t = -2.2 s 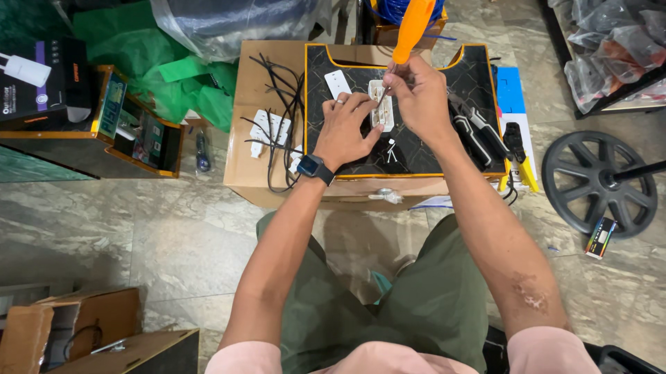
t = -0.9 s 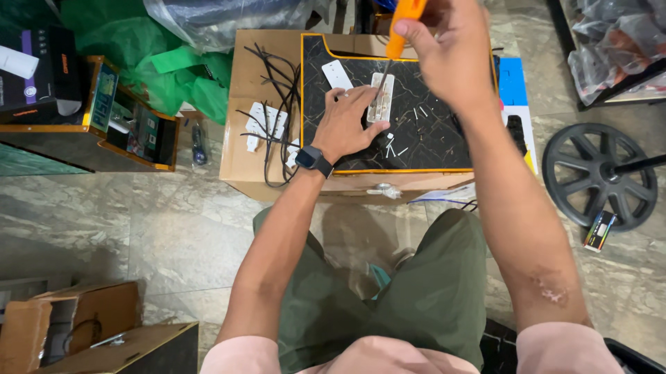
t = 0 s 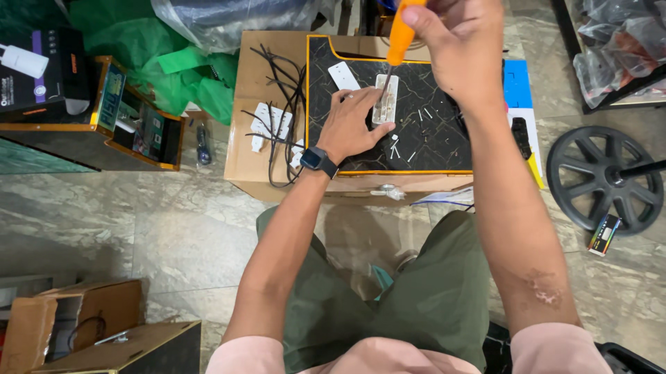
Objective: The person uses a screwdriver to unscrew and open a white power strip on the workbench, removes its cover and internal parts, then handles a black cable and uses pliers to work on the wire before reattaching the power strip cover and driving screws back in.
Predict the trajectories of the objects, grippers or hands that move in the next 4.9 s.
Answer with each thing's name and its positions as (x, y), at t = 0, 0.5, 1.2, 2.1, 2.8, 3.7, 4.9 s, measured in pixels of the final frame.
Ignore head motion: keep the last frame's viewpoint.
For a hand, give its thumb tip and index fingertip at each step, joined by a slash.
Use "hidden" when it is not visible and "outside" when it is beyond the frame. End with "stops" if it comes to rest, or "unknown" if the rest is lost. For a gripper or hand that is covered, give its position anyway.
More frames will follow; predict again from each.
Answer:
orange-handled screwdriver: (396, 56) (405, 54) (403, 58) (412, 42) (410, 46) (459, 49) (448, 99)
left hand: (392, 126)/(380, 90) (390, 127)/(380, 92) (389, 127)/(379, 91) (390, 127)/(380, 90) (390, 127)/(381, 89) (373, 108)/(373, 103) (376, 158)/(379, 136)
right hand: (407, 11)/(417, 0) (422, 9)/outside (412, 19)/(414, 2) (399, 40)/outside (386, 71)/(395, 38) (434, 62)/(445, 43) (439, 110)/(439, 100)

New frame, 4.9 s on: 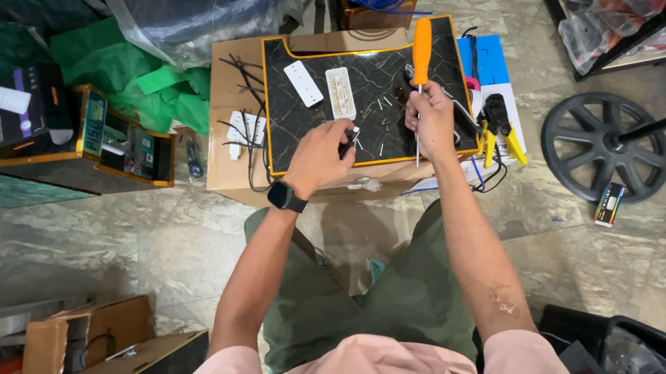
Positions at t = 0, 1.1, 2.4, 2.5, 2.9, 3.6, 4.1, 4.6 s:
orange-handled screwdriver: (420, 83) (426, 81) (424, 41) (409, 42) (386, 50) (377, 61) (381, 64) (383, 61)
open white power strip body: (340, 93) (340, 93) (348, 114) (351, 114) (355, 115) stops
left hand: (351, 151)/(351, 129) (391, 133)/(376, 115) (333, 106)/(338, 93) (341, 112)/(350, 93) (352, 121)/(358, 98) (351, 123)/(357, 95) (356, 121)/(358, 93) (357, 122)/(359, 98)
right hand: (413, 95)/(411, 85) (417, 92)/(416, 83) (407, 50)/(419, 39) (391, 47)/(404, 35) (372, 57)/(379, 46) (364, 68)/(372, 55) (365, 68)/(379, 55) (368, 66)/(380, 53)

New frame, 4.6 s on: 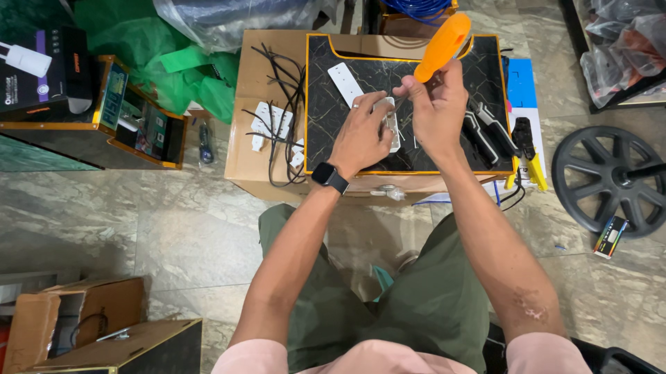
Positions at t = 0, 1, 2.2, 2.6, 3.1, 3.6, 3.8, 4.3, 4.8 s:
orange-handled screwdriver: (424, 74) (420, 71) (421, 68) (420, 70) (421, 70) (423, 70) (431, 57) (439, 61) (504, 56)
left hand: (385, 129)/(391, 106) (385, 130)/(390, 105) (404, 140)/(390, 109) (403, 139)/(390, 108) (403, 139)/(390, 108) (403, 140)/(389, 109) (403, 139)/(390, 109) (379, 124)/(388, 107) (401, 121)/(403, 117)
right hand: (408, 76)/(422, 65) (398, 76)/(416, 72) (404, 87)/(400, 76) (403, 90)/(403, 80) (403, 87)/(408, 81) (403, 88)/(410, 67) (410, 83)/(412, 64) (420, 81)/(416, 69) (467, 76)/(474, 62)

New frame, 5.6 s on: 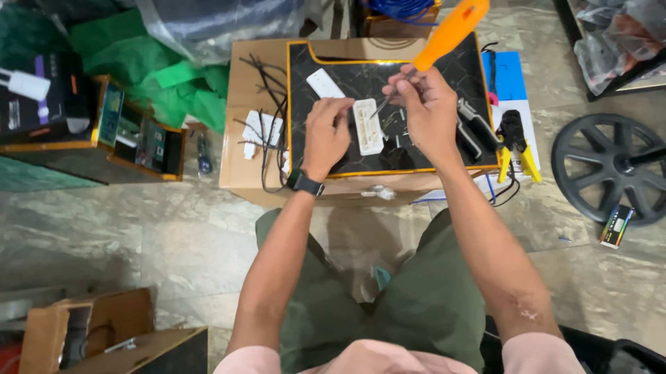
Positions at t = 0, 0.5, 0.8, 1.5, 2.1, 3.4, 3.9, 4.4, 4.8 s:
orange-handled screwdriver: (421, 63) (398, 61) (393, 60) (394, 60) (386, 62) (384, 65) (396, 54) (386, 58) (400, 79)
left hand: (342, 114)/(350, 101) (361, 121)/(370, 108) (363, 119)/(371, 109) (363, 121)/(369, 111) (378, 128)/(373, 96) (378, 128)/(372, 103) (367, 130)/(375, 103) stops
right hand: (402, 82)/(402, 71) (383, 81)/(381, 70) (379, 80)/(377, 71) (383, 79)/(379, 69) (377, 80)/(380, 69) (397, 16)/(387, 16) (384, 57)/(392, 21) (386, 85)/(380, 67) (369, 90)/(380, 84)

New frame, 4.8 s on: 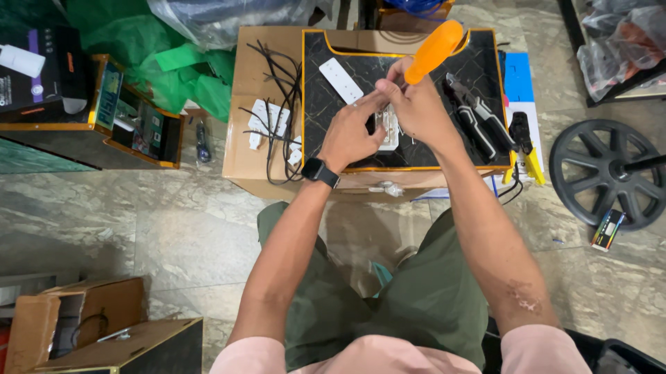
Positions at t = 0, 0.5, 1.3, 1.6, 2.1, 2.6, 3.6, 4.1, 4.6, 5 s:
orange-handled screwdriver: (413, 76) (419, 54) (419, 55) (413, 51) (420, 47) (470, 16) (440, 105) stops
open white power strip body: (388, 124) (387, 123) (387, 123) (388, 123) (387, 124) (384, 122) (375, 123) (372, 111) (366, 87) (348, 68)
black and grey pliers: (476, 119) (476, 119) (476, 119) (476, 119) (476, 119) (476, 119) (476, 119) (479, 114) (484, 107) (437, 133)
left hand: (380, 126)/(387, 94) (379, 128)/(385, 100) (380, 126)/(387, 99) (380, 126)/(383, 91) (382, 122)/(382, 90) (373, 105)/(373, 98) (400, 93)/(408, 91) (385, 106)/(364, 103) (378, 78)/(365, 67) (321, 50)/(355, 44)
right hand: (381, 85)/(392, 79) (394, 80)/(395, 55) (395, 76)/(399, 67) (397, 82)/(398, 59) (406, 72)/(403, 59) (444, 50)/(446, 35) (444, 118)/(449, 102) (458, 131)/(476, 102) (453, 111)/(453, 115) (426, 153)/(415, 142)

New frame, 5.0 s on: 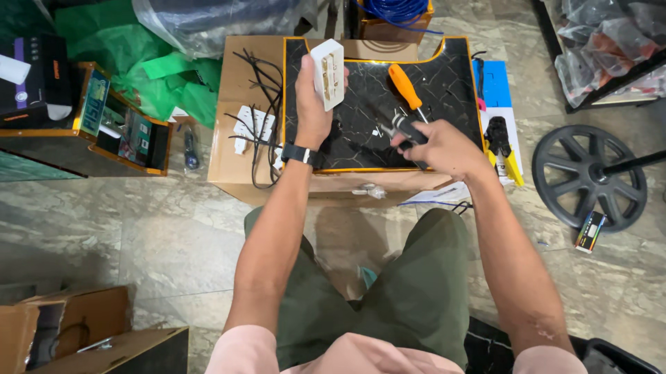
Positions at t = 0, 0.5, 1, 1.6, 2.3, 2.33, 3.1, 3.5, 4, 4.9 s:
open white power strip body: (330, 75) (345, 63) (348, 62) (351, 68) (328, 64) (331, 64) (317, 58) (321, 65) (333, 100) (348, 125)
black and grey pliers: (404, 130) (379, 127) (381, 131) (380, 134) (377, 138) (376, 139) (374, 135) (377, 134) (443, 109) (453, 114)
left hand: (303, 57)/(336, 51) (321, 52)/(354, 45) (327, 54)/(353, 37) (328, 62)/(359, 58) (293, 55)/(342, 46) (296, 54)/(344, 48) (278, 47)/(328, 39) (289, 58)/(327, 51) (331, 74)/(336, 83) (312, 83)/(309, 80)
right hand: (408, 156)/(397, 146) (390, 159)/(381, 150) (383, 160)/(376, 151) (386, 164)/(380, 158) (386, 168)/(371, 157) (386, 168)/(371, 157) (385, 162)/(380, 158) (388, 162)/(384, 156) (444, 130)/(450, 119) (388, 120)/(389, 113)

